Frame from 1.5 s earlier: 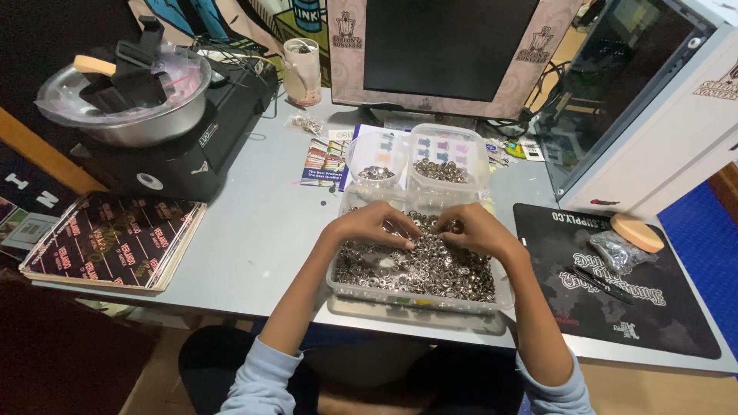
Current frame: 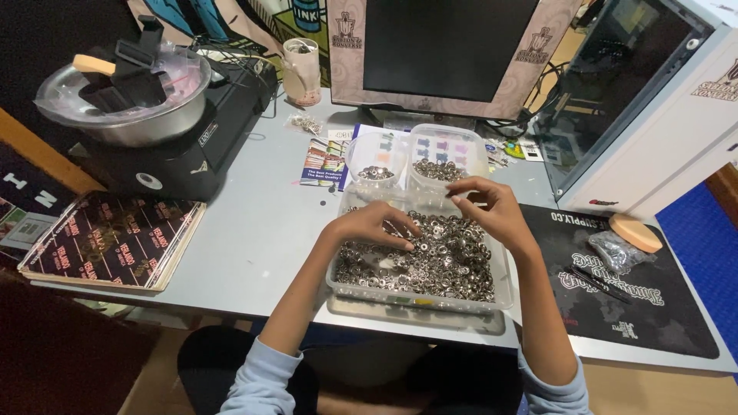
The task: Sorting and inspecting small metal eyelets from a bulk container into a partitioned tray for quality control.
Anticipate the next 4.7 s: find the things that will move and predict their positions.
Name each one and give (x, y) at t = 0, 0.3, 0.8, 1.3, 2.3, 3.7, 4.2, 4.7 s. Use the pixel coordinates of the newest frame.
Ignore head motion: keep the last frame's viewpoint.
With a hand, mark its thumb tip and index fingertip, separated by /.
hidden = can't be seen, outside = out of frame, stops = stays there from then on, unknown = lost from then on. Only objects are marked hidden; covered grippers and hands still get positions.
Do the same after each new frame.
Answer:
small metal eyelet: hidden hidden hidden hidden hidden (416, 223) (431, 238) (420, 234)
left hand: (411, 252)/(421, 237) (412, 254)/(422, 238) (412, 253)/(419, 243) (413, 257)/(417, 246) (400, 274)/(409, 264) (411, 225)/(416, 215) (401, 260)/(406, 251) (417, 238)/(417, 230)
right hand: (453, 200)/(445, 186) (439, 232)/(435, 224) (430, 236)/(424, 234) (432, 228)/(427, 229) (447, 239)/(444, 237) (422, 235)/(412, 227) (430, 242)/(428, 241) (422, 235)/(417, 232)

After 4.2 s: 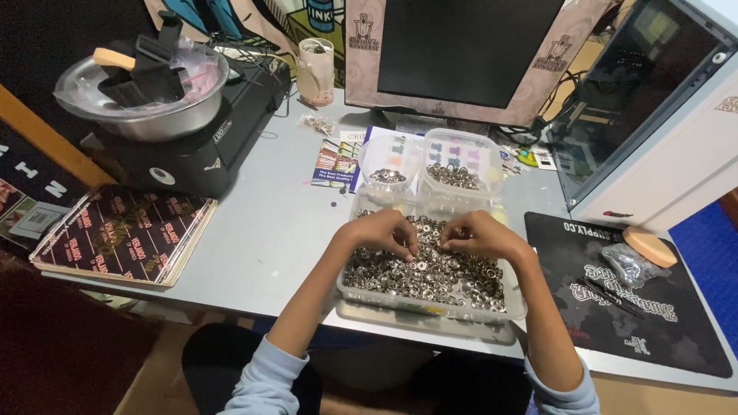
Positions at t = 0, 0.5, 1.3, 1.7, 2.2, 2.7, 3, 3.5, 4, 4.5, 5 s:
small metal eyelet: (443, 244) (432, 240) (434, 229) hidden hidden hidden hidden hidden hidden hidden hidden
small metal eyelet: hidden hidden hidden hidden hidden (411, 241) (417, 240) (430, 236) (408, 190) hidden hidden
small metal eyelet: hidden hidden hidden hidden hidden hidden hidden hidden hidden (449, 242) (431, 235)
left hand: (412, 266)/(416, 256) (429, 244)/(429, 235) (425, 239)/(426, 234) (409, 244)/(415, 238) (403, 249)/(411, 241) (406, 248)/(415, 242) (414, 247)/(421, 238) (428, 242)/(429, 236) (412, 192)/(403, 195) (400, 180)/(403, 169) (424, 247)/(427, 237)
right hand: (441, 248)/(439, 247) (435, 241)/(430, 238) (442, 229)/(437, 224) (463, 201)/(467, 161) (445, 222)/(437, 217) (451, 250)/(444, 242) (440, 246)/(435, 241) (435, 241)/(429, 236) (450, 242)/(449, 237) (450, 247)/(446, 242) (439, 237)/(434, 231)

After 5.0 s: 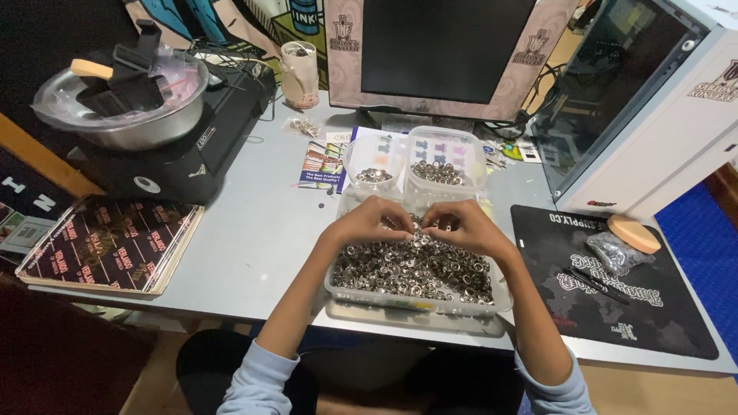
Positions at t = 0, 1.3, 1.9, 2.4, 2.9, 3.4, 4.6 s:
small metal eyelet: (417, 232) (391, 177) hidden hidden hidden hidden hidden
small metal eyelet: hidden hidden hidden (440, 235) (451, 191) hidden hidden
left hand: (411, 244)/(413, 234) (392, 184)/(393, 168) (397, 191)/(401, 185) (407, 230)/(410, 221) (404, 246)/(408, 232) (403, 233)/(409, 228) (405, 225)/(408, 221)
right hand: (425, 233)/(420, 227) (443, 247)/(440, 243) (440, 234)/(432, 221) (442, 238)/(435, 232) (455, 197)/(450, 187) (426, 227)/(413, 220) (456, 239)/(430, 227)

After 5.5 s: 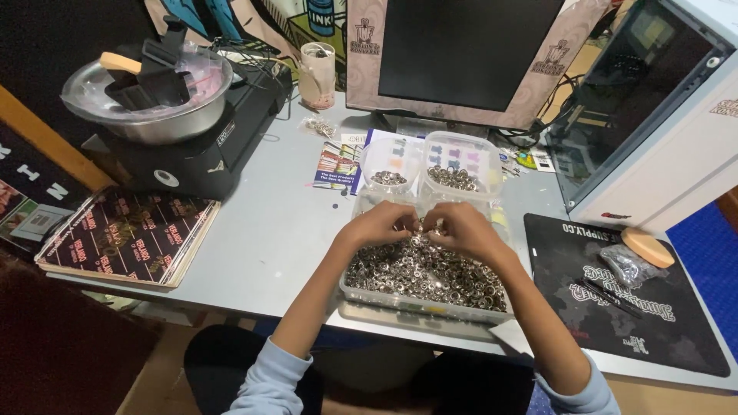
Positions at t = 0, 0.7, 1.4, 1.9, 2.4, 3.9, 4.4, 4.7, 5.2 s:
small metal eyelet: (422, 232) (460, 200) hidden hidden hidden hidden hidden hidden hidden
small metal eyelet: hidden hidden (456, 251) (463, 199) hidden hidden hidden hidden hidden
left hand: (410, 236)/(415, 229) (408, 255)/(418, 252) (412, 250)/(420, 247) (418, 238)/(423, 229) (420, 232)/(426, 223) (424, 231)/(423, 219) (424, 236)/(424, 225) (437, 256)/(442, 240) (434, 297)/(445, 285)
right hand: (429, 236)/(424, 232) (466, 207)/(457, 195) (458, 251)/(452, 251) (466, 201)/(464, 194) (470, 198)/(479, 157) (467, 203)/(462, 190) (475, 194)/(470, 187) (473, 194)/(469, 188) (472, 199)/(467, 192)

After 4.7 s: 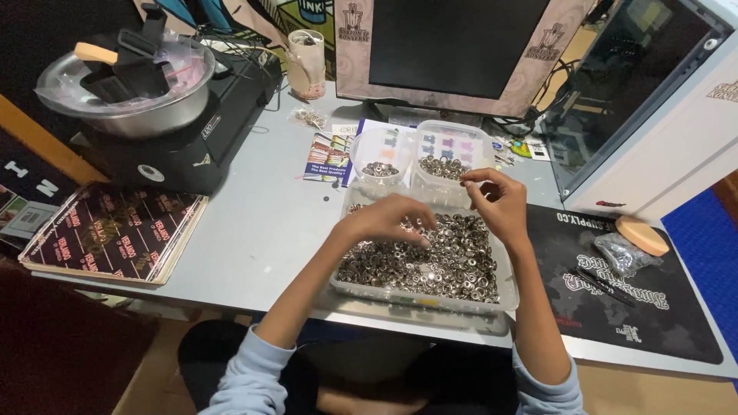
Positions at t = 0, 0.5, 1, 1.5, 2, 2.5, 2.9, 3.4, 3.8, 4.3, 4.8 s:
small metal eyelet: (462, 181) (460, 185) (448, 196) hidden hidden hidden hidden hidden hidden hidden hidden
left hand: (429, 248)/(434, 231) (428, 289)/(439, 276) (402, 221)/(410, 219) (401, 225)/(404, 215) (402, 227)/(408, 215) (400, 251)/(410, 245) (402, 250)/(410, 246) (411, 236)/(427, 212) (406, 237)/(412, 226) (396, 246)/(399, 242) (400, 245)/(404, 238)
right hand: (466, 184)/(461, 177) (465, 189)/(460, 182) (454, 202)/(445, 192) (442, 230)/(435, 224) (440, 232)/(433, 226) (439, 230)/(434, 221) (441, 229)/(433, 221) (429, 232)/(417, 215) (447, 203)/(441, 191) (449, 198)/(448, 189) (442, 231)/(433, 222)

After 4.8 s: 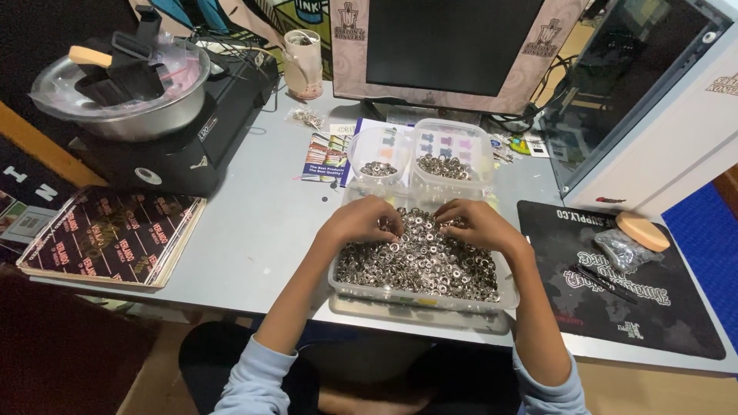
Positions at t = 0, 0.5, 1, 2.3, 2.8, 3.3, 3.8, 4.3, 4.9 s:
small metal eyelet: hidden hidden hidden (438, 233) (435, 226) (451, 187) hidden hidden hidden
small metal eyelet: hidden hidden hidden hidden hidden hidden hidden (456, 217) (463, 187)
right hand: (439, 231)/(430, 222) (449, 233)/(441, 228) (440, 231)/(435, 224) (440, 238)/(436, 232) (437, 227)/(430, 225) (457, 195)/(449, 183) (480, 181)/(477, 168) (470, 222)/(460, 220) (467, 194)/(459, 183)

